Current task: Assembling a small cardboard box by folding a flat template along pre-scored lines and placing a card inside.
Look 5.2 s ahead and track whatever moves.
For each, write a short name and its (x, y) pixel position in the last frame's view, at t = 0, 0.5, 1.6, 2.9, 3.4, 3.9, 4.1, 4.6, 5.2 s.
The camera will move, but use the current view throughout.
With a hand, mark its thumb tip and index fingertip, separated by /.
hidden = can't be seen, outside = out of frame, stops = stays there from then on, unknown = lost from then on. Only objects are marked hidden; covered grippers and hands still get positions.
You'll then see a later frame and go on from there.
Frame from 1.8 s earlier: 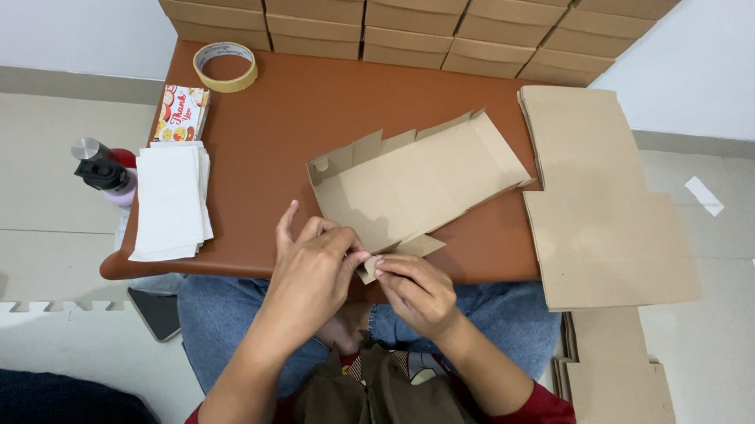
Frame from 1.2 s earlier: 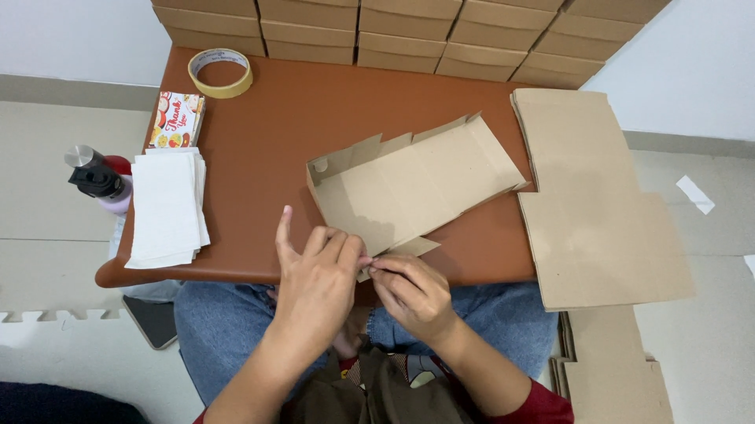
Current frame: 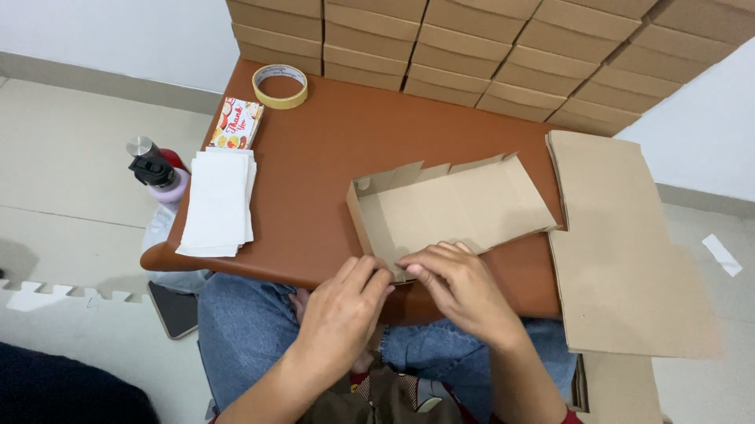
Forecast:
brown cardboard box with hinged lid: (446, 213) (444, 208) (416, 215) (418, 213) (420, 214) (420, 211) (422, 213) (430, 216) (430, 220)
left hand: (391, 286)/(385, 282) (384, 286)/(386, 279) (361, 256)/(367, 258) (396, 266)/(396, 276) (395, 271)/(395, 285) (401, 267)/(392, 279) (400, 270)/(393, 279) (403, 279)/(401, 280) (403, 275)/(400, 272)
right hand: (409, 269)/(398, 266) (391, 274)/(397, 283) (434, 269)/(433, 261) (418, 256)/(418, 257) (412, 255)/(415, 260) (409, 259)/(410, 264) (411, 259)/(412, 265) (411, 262)/(409, 272) (411, 257)/(409, 265)

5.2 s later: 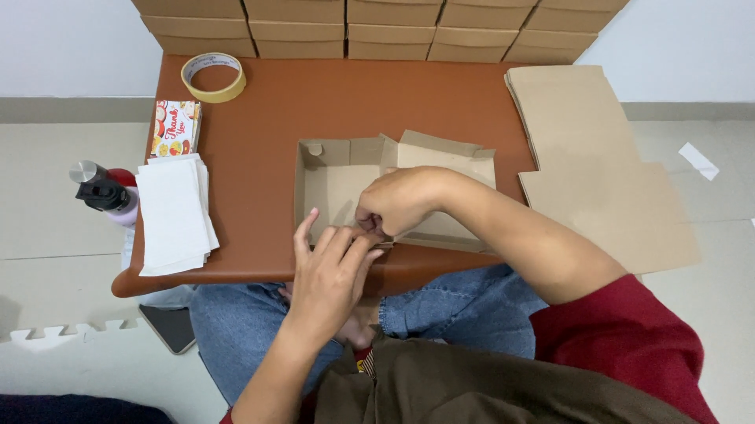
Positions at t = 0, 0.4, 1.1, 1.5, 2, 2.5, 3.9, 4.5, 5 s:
brown cardboard box with hinged lid: (395, 188) (394, 213) (368, 174) (382, 174) (384, 179) (397, 179) stops
left hand: (377, 249)/(374, 246) (339, 230)/(339, 239) (386, 276)/(384, 243) (376, 225)/(373, 222) (396, 228)/(393, 227) (426, 218)/(420, 218) (427, 213)/(419, 216) (420, 224)/(414, 208) (411, 219)/(415, 214)
right hand: (384, 229)/(384, 237) (421, 165)/(415, 175) (401, 223)/(399, 217) (417, 235)/(416, 238) (428, 229)/(423, 236) (427, 243)/(425, 245) (427, 229)/(430, 243) (435, 221)/(433, 229) (433, 223)/(431, 230)

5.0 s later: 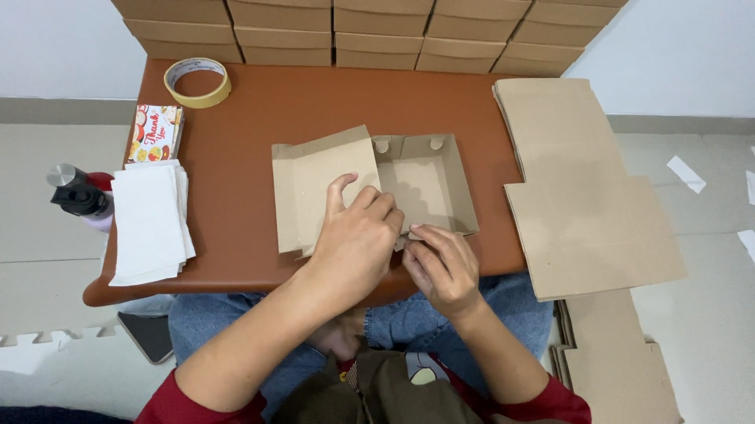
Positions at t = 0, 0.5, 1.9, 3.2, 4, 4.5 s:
brown cardboard box with hinged lid: (375, 191) (374, 199) (360, 212) (377, 205) (374, 244) (378, 199)
left hand: (388, 233)/(392, 227) (394, 243)/(400, 233) (321, 283)/(314, 288) (345, 297)/(333, 289) (307, 324)/(324, 273) (400, 266)/(397, 269)
right hand: (410, 237)/(407, 244) (414, 240)/(408, 224) (338, 288)/(334, 291) (356, 277)/(368, 288) (435, 319)/(439, 329) (510, 232)/(493, 207)

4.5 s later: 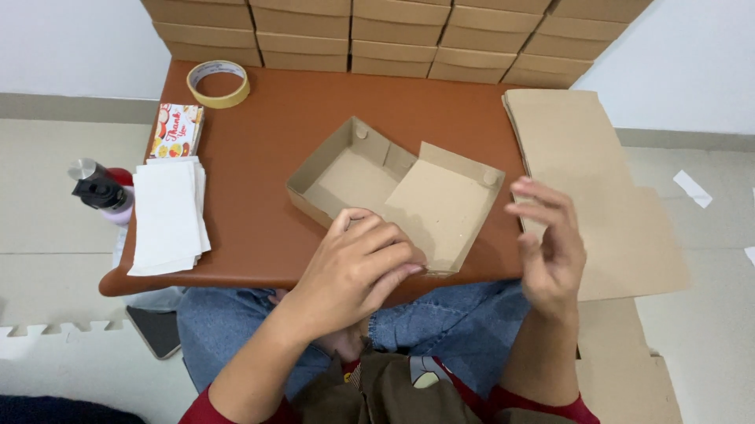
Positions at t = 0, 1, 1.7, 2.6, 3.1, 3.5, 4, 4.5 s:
brown cardboard box with hinged lid: (399, 198) (393, 182) (394, 179) (395, 179) (389, 171) (386, 160) (379, 164) (380, 164)
left hand: (419, 263)/(415, 265) (436, 258)/(435, 262) (431, 253)/(429, 261) (433, 244)/(438, 234) (395, 234)/(390, 201) (375, 268)/(376, 245) (356, 245)/(360, 237) (149, 269)/(138, 254)
right hand: (526, 233)/(509, 210) (447, 244)/(445, 241) (443, 250)/(442, 249) (438, 251)/(443, 238) (468, 226)/(466, 228) (485, 141)/(487, 97) (408, 244)/(402, 238) (234, 266)/(220, 264)

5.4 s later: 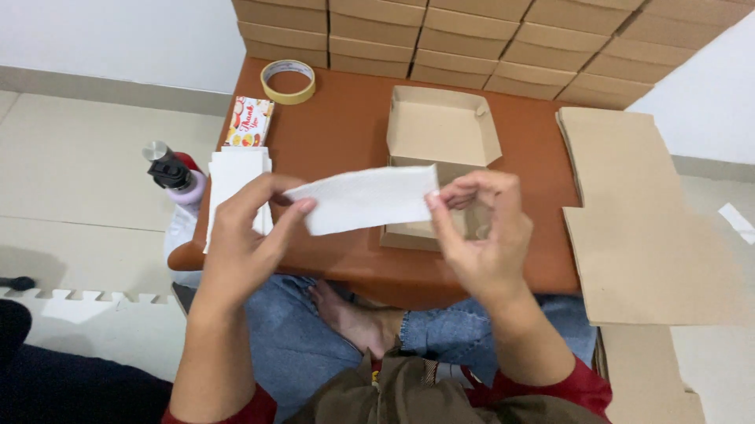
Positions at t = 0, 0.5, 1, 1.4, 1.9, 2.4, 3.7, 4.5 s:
brown cardboard box with hinged lid: (439, 163) (439, 163) (439, 163) (438, 169) (444, 164) (442, 203) (465, 178) outside
white paper napkin: (366, 199) (439, 208) (439, 209) (439, 209) (439, 209) (439, 209) hidden hidden
left hand: (316, 204)/(312, 193) (399, 192)/(414, 193) (416, 151)/(416, 153) (395, 135)/(383, 140) (383, 153)/(384, 138) (376, 179)/(403, 154) (411, 212)/(414, 173) outside
right hand: (430, 197)/(460, 181) (465, 204)/(465, 205) (474, 170)/(474, 170) (492, 149)/(487, 155) (499, 164)/(498, 158) (506, 211)/(492, 167) (501, 231)/(505, 207) outside

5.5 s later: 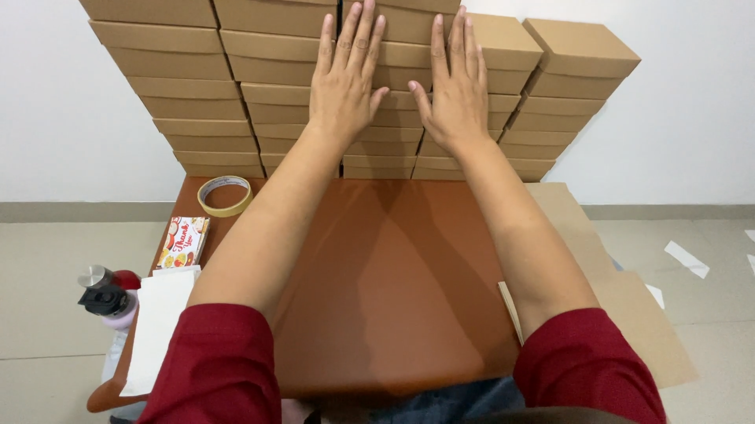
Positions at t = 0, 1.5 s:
left hand: (390, 88)/(384, 14) (454, 352)/(463, 324)
right hand: (411, 82)/(439, 18) (487, 349)/(501, 317)

